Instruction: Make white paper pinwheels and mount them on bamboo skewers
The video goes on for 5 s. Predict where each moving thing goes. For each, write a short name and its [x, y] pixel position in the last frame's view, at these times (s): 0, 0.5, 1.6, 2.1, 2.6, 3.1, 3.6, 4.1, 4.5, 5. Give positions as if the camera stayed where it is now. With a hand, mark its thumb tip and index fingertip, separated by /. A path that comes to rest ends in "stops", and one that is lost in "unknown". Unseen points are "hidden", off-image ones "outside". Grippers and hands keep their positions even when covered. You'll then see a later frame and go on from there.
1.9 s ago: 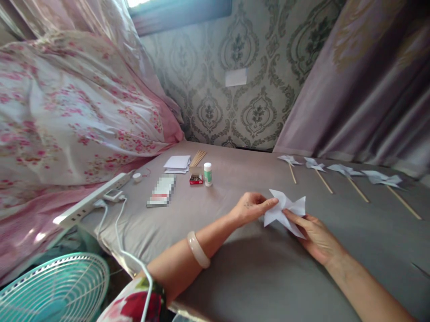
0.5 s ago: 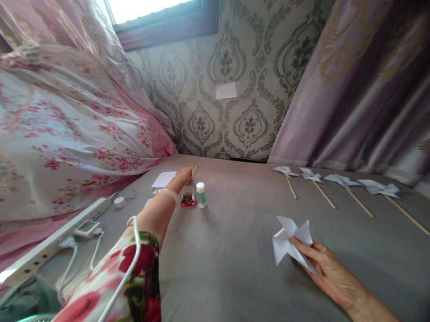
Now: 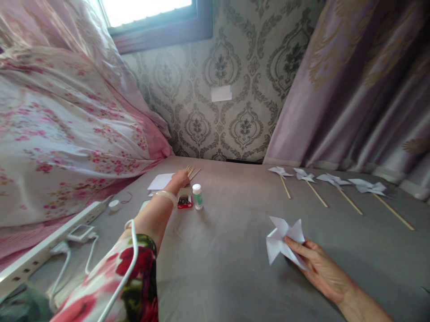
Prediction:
white paper pinwheel: [284, 241] [286, 241] [343, 231] [331, 231] [313, 237] [363, 243] [386, 256] [388, 259] [382, 255] [381, 253]
bamboo skewer: hidden [204, 130] [300, 252] [310, 276] [303, 304] [311, 268] [320, 273] [352, 256] [356, 254] [361, 254]
left hand: [190, 180]/[187, 177] [204, 155]/[204, 156] [303, 281]/[299, 273] [316, 307]/[308, 299] [312, 260]/[309, 263] [342, 239]/[329, 229] [348, 254]/[348, 242] [362, 266]/[358, 254] [361, 265]/[359, 255] [367, 269]/[364, 257]
right hand: [285, 240]/[280, 236] [287, 242]/[282, 237] [344, 231]/[331, 222] [329, 231]/[329, 226] [321, 242]/[303, 236] [376, 248]/[365, 245] [380, 261]/[370, 247] [377, 258]/[369, 253] [369, 255]/[364, 252] [368, 255]/[368, 256]

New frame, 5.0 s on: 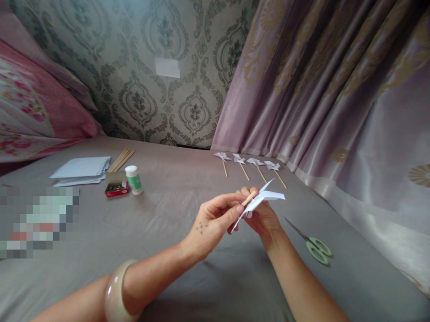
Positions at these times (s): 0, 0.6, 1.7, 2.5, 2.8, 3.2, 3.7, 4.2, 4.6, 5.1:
white paper pinwheel: [258, 199] [243, 192] [209, 176] [212, 175] [212, 174] [213, 175] [212, 175] [209, 210] [210, 215] [210, 214]
bamboo skewer: [247, 200] hidden [202, 217] [208, 214] [209, 213] [207, 215] [207, 219] [203, 258] stops
left hand: [246, 208]/[249, 203] [237, 204]/[239, 203] [213, 181]/[211, 189] [210, 183]/[209, 189] [214, 183]/[208, 190] [215, 184]/[209, 191] [214, 181]/[211, 190] [209, 215]/[207, 218] [203, 216]/[200, 209] [200, 219]/[201, 212]
right hand: [251, 201]/[254, 203] [245, 193]/[243, 191] [207, 177]/[209, 174] [212, 178]/[211, 179] [211, 177]/[211, 178] [211, 177]/[208, 181] [210, 175]/[208, 179] [206, 208]/[216, 217] [219, 218]/[219, 213] [220, 210]/[216, 206]

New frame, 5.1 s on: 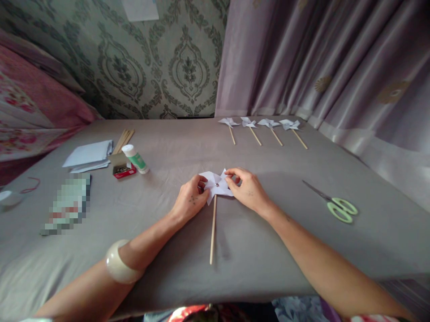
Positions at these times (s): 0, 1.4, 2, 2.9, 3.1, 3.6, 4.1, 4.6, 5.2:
left hand: [207, 191]/[208, 183] [210, 189]/[212, 188] stops
right hand: [227, 180]/[223, 177] [219, 182]/[213, 182] [231, 180]/[220, 175] [230, 189]/[222, 181] [230, 190]/[222, 181] [229, 190]/[223, 179] [225, 188]/[221, 176] [233, 187]/[226, 173] [224, 196]/[221, 189]

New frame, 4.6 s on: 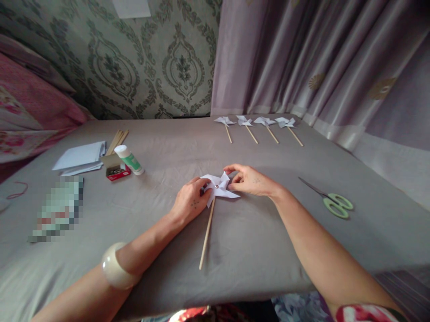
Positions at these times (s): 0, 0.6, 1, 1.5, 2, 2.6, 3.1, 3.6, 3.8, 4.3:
white paper pinwheel: [218, 187] [215, 186] [216, 185] [216, 185] [216, 184] [216, 185] [215, 185] [215, 184] [215, 184] [215, 179]
left hand: [209, 190]/[212, 185] [208, 193]/[211, 185] [216, 199]/[212, 191] [215, 200]/[211, 188] [210, 190]/[207, 183] [206, 188]/[208, 187] [206, 188]/[208, 186] [210, 189]/[212, 189] [208, 189]/[204, 187] [216, 215]/[212, 217]
right hand: [230, 186]/[223, 172] [220, 196]/[218, 188] [220, 193]/[220, 185] [220, 192]/[221, 185] [221, 193]/[223, 183] [229, 175]/[225, 176] [215, 188]/[217, 182] [215, 190]/[217, 183] [219, 190]/[222, 178] [222, 188]/[224, 191]

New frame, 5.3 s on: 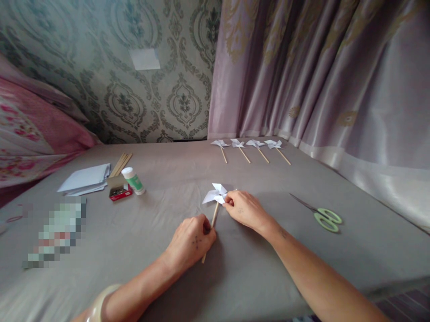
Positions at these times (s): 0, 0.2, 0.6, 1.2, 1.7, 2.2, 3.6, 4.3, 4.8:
white paper pinwheel: [218, 194] [220, 189] [227, 171] [228, 166] [222, 163] [223, 164] [218, 163] [221, 164] [215, 162]
bamboo skewer: [211, 229] [210, 216] [211, 207] [210, 199] [207, 199] [207, 200] [206, 198] [207, 197] [205, 195]
left hand: [210, 230]/[210, 234] [211, 218]/[210, 219] [215, 209]/[212, 208] [212, 206]/[209, 206] [211, 204]/[207, 204] [211, 204]/[207, 205] [209, 203]/[205, 203] stops
right hand: [225, 203]/[225, 207] [227, 197]/[226, 200] [237, 175]/[236, 182] [258, 166]/[250, 143] [253, 177]/[241, 175] [255, 177]/[242, 172] [239, 200]/[227, 200] [238, 193]/[225, 187] [225, 233]/[212, 242]

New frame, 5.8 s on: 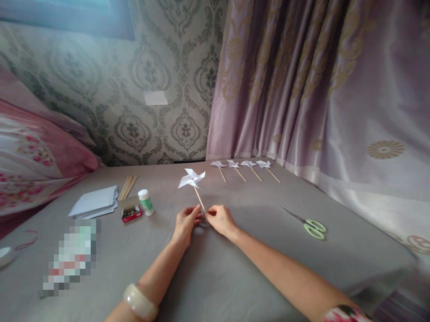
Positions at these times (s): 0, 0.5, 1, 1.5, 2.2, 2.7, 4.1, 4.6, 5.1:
white paper pinwheel: [192, 179] [203, 169] [201, 165] stops
bamboo skewer: [200, 201] [207, 185] [203, 177] stops
left hand: [203, 204]/[200, 209] [205, 207]/[200, 210] [204, 208]/[201, 211] [203, 208]/[201, 211] [203, 209]/[202, 212] [204, 210]/[202, 212] [186, 192]/[184, 192] [116, 192]/[110, 189] [93, 200]/[87, 197]
right hand: [205, 214]/[204, 215] [206, 193]/[209, 193] [202, 183]/[206, 182] unknown

